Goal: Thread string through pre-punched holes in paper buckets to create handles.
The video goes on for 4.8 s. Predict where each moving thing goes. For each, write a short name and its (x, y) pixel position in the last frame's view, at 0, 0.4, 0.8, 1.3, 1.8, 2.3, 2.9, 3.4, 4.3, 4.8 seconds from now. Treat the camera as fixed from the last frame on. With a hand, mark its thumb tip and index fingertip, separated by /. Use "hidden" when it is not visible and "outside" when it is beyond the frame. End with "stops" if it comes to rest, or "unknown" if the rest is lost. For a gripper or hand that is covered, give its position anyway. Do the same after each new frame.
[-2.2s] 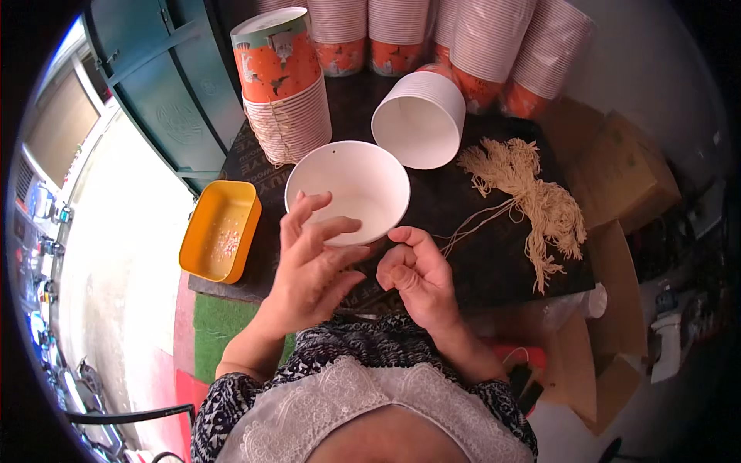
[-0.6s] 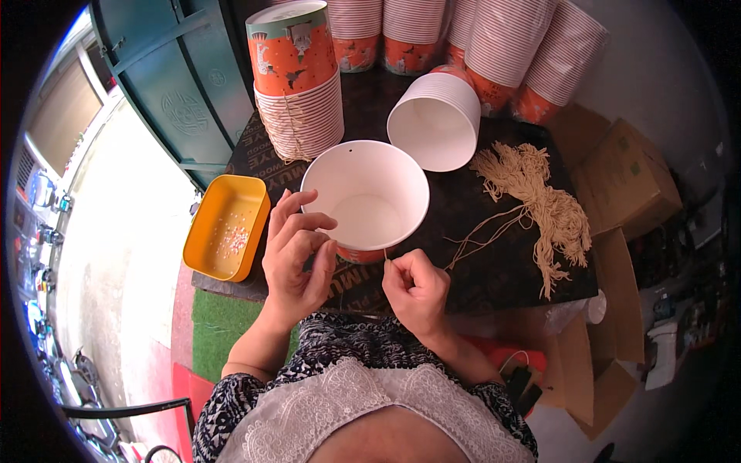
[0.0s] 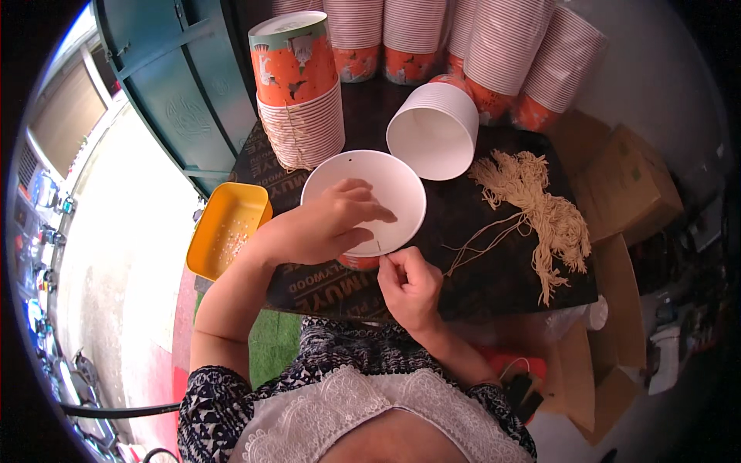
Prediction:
orange Halloween paper bucket: (365, 208) (365, 208) (364, 205) (363, 195) (369, 191) (375, 193) (377, 195) (377, 192) (389, 241) (422, 268)
piece of tan twine: (381, 253) (381, 251) (381, 255) (415, 230) (424, 210) (420, 197) (422, 198) (421, 206) (431, 263) (457, 283)
left hand: (363, 237)/(388, 224) (371, 235)/(368, 234) (383, 238)/(382, 243) (407, 216)/(405, 222) (405, 213)/(403, 214) (408, 219)/(408, 217) (407, 215)/(407, 213) (411, 220)/(406, 215) (422, 277)/(419, 267) (434, 296)/(442, 291)
right hand: (382, 255)/(390, 264) (382, 261)/(389, 259) (387, 263)/(388, 260) (429, 222)/(425, 239) (437, 226)/(431, 219) (418, 214)/(418, 201) (423, 215)/(426, 215) (426, 218)/(426, 210) (434, 276)/(436, 263) (456, 303)/(459, 292)

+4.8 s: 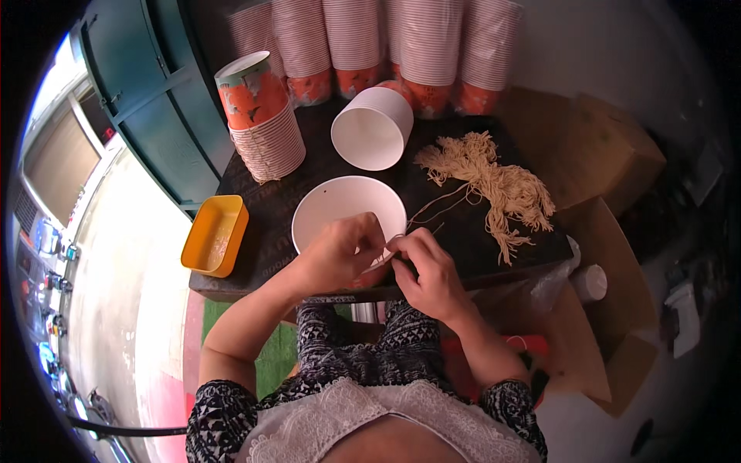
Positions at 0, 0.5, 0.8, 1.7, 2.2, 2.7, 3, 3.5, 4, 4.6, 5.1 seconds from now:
orange Halloween paper bucket: (350, 226) (351, 227) (350, 227) (355, 223) (356, 219) (355, 215) (357, 217) (355, 215) (355, 208) stops
left hand: (374, 256)/(379, 249) (371, 250)/(371, 242) (372, 250)/(369, 242) (374, 249)/(367, 244) (372, 248)/(370, 241) (376, 253)/(370, 243) (375, 253)/(370, 243) (362, 233)/(361, 231) (364, 229)/(363, 223) (367, 256)/(368, 249) (375, 253)/(376, 245)
right hand: (396, 261)/(394, 248) (397, 252)/(393, 241) (399, 246)/(393, 238) (392, 240)/(382, 251) (396, 248)/(395, 249) (391, 247)/(382, 243) (389, 252)/(389, 247) (389, 266)/(388, 257) (393, 251)/(393, 244) (387, 237)/(391, 236) (387, 241)/(388, 238)

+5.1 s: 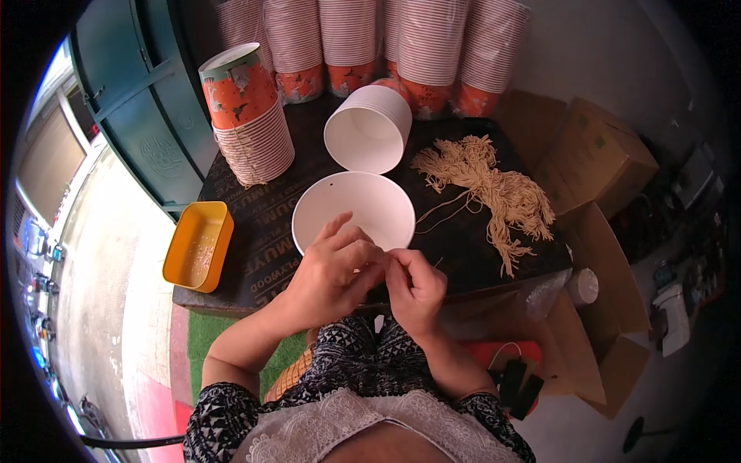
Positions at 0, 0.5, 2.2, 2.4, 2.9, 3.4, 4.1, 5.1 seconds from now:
orange Halloween paper bucket: (354, 220) (357, 219) (350, 217) (344, 214) (354, 243) (338, 234) (350, 247) (363, 256)
piece of tan twine: (387, 255) (387, 255) (401, 267) (398, 247) (425, 279) (402, 207) (411, 248) (442, 259)
left hand: (377, 273)/(378, 264) (376, 265)/(378, 255) (358, 249)/(357, 245) (363, 244)/(360, 240) (279, 255)/(308, 241) (332, 292)/(335, 283) (387, 295)/(384, 272) (303, 264)/(292, 222)
right hand: (388, 257)/(389, 254) (385, 262)/(385, 258) (424, 277)/(424, 275) (408, 264)/(411, 253) (410, 228)/(411, 242) (424, 214)/(411, 208) (455, 231)/(448, 233) (496, 257)/(480, 265)

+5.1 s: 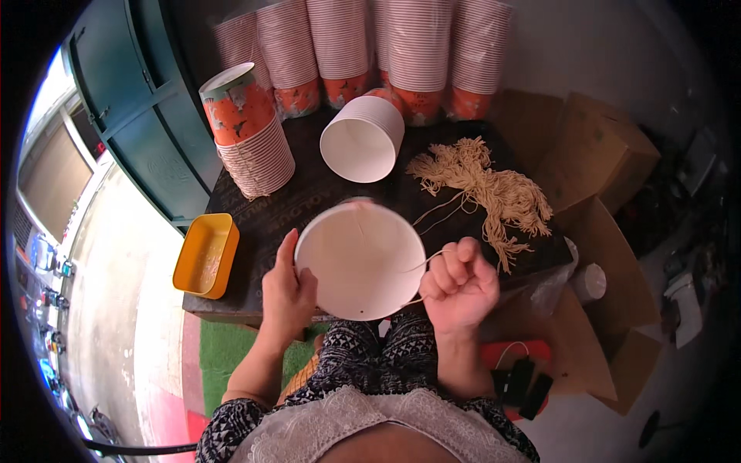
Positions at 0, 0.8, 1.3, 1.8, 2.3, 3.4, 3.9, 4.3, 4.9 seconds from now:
orange Halloween paper bucket: (360, 259) (342, 236) (342, 236) (342, 236) (342, 236) (342, 236) (342, 236) (341, 234) (331, 226)
piece of tan twine: (431, 257) (423, 225) (419, 235) (403, 239) (401, 240) (399, 231) (398, 224) (396, 221) (375, 200)
left hand: (304, 268)/(292, 229) (314, 287)/(309, 279) (388, 303)/(391, 304) (359, 322)/(361, 319) (332, 302)/(338, 300) (328, 258)/(339, 237) (358, 274)/(369, 269) (355, 262)/(353, 261) (368, 244)/(366, 249)
right hand: (484, 253)/(467, 261) (482, 234)/(461, 238) (468, 246)/(443, 251) (376, 311)/(372, 300) (377, 297)/(385, 302) (366, 281)/(371, 286) (371, 279)/(376, 284) (378, 278)/(382, 276) (376, 251)/(378, 246)

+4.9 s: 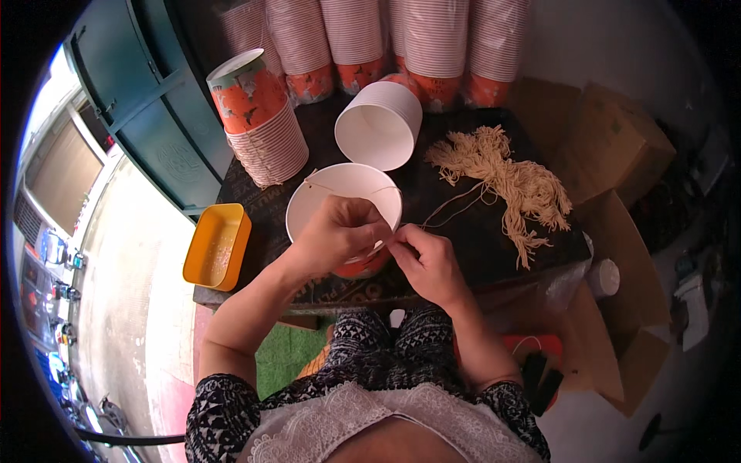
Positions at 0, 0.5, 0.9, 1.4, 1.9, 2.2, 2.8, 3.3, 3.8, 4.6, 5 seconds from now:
piece of tan twine: (391, 190) (401, 212) (402, 190) (401, 201) (397, 211) (397, 196) (395, 202) (393, 203) (395, 204) (397, 212) (396, 213)
left hand: (384, 236)/(382, 242) (394, 240)/(393, 234) (397, 233)/(394, 234) (399, 230)/(395, 233) (394, 230)/(389, 227) (394, 240)/(388, 233) (382, 233)/(379, 225) (392, 236)/(384, 226) (381, 227)/(378, 227) (375, 244)/(376, 238) (381, 242)/(382, 235)
right hand: (392, 243)/(394, 238) (423, 248)/(423, 247) (415, 219)/(416, 218) (409, 229)/(411, 222) (405, 240)/(408, 236) (406, 224)/(406, 216) (403, 227)/(400, 219) (402, 233)/(399, 227) (411, 251)/(411, 245) (404, 231)/(407, 229) (398, 233)/(402, 231)

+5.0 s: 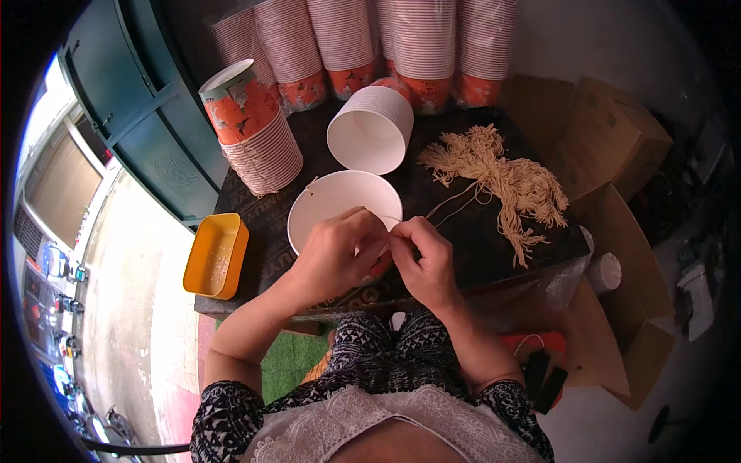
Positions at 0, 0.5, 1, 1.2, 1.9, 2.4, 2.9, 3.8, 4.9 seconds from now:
orange Halloween paper bucket: (345, 225) (346, 225) (342, 226) (343, 226) (356, 223) (365, 206) (319, 209) (155, 141) (221, 73)
piece of tan twine: (389, 218) (395, 221) (373, 221) (376, 221) (412, 214) (410, 196) hidden hidden hidden
left hand: (375, 247)/(377, 240) (377, 235)/(379, 230) (383, 256)/(382, 242) (378, 257)/(374, 248) (360, 261)/(359, 267) (306, 258)/(298, 244) (305, 291)/(287, 277) (122, 167)/(121, 169) (193, 68)/(185, 72)
right hand: (392, 237)/(396, 235) (391, 246)/(392, 247) (392, 238)/(383, 245) (390, 241)/(387, 245) (416, 235)/(422, 237) (403, 238)/(406, 230) (386, 241)/(377, 255) (433, 236)/(418, 238) (419, 251)/(412, 255)

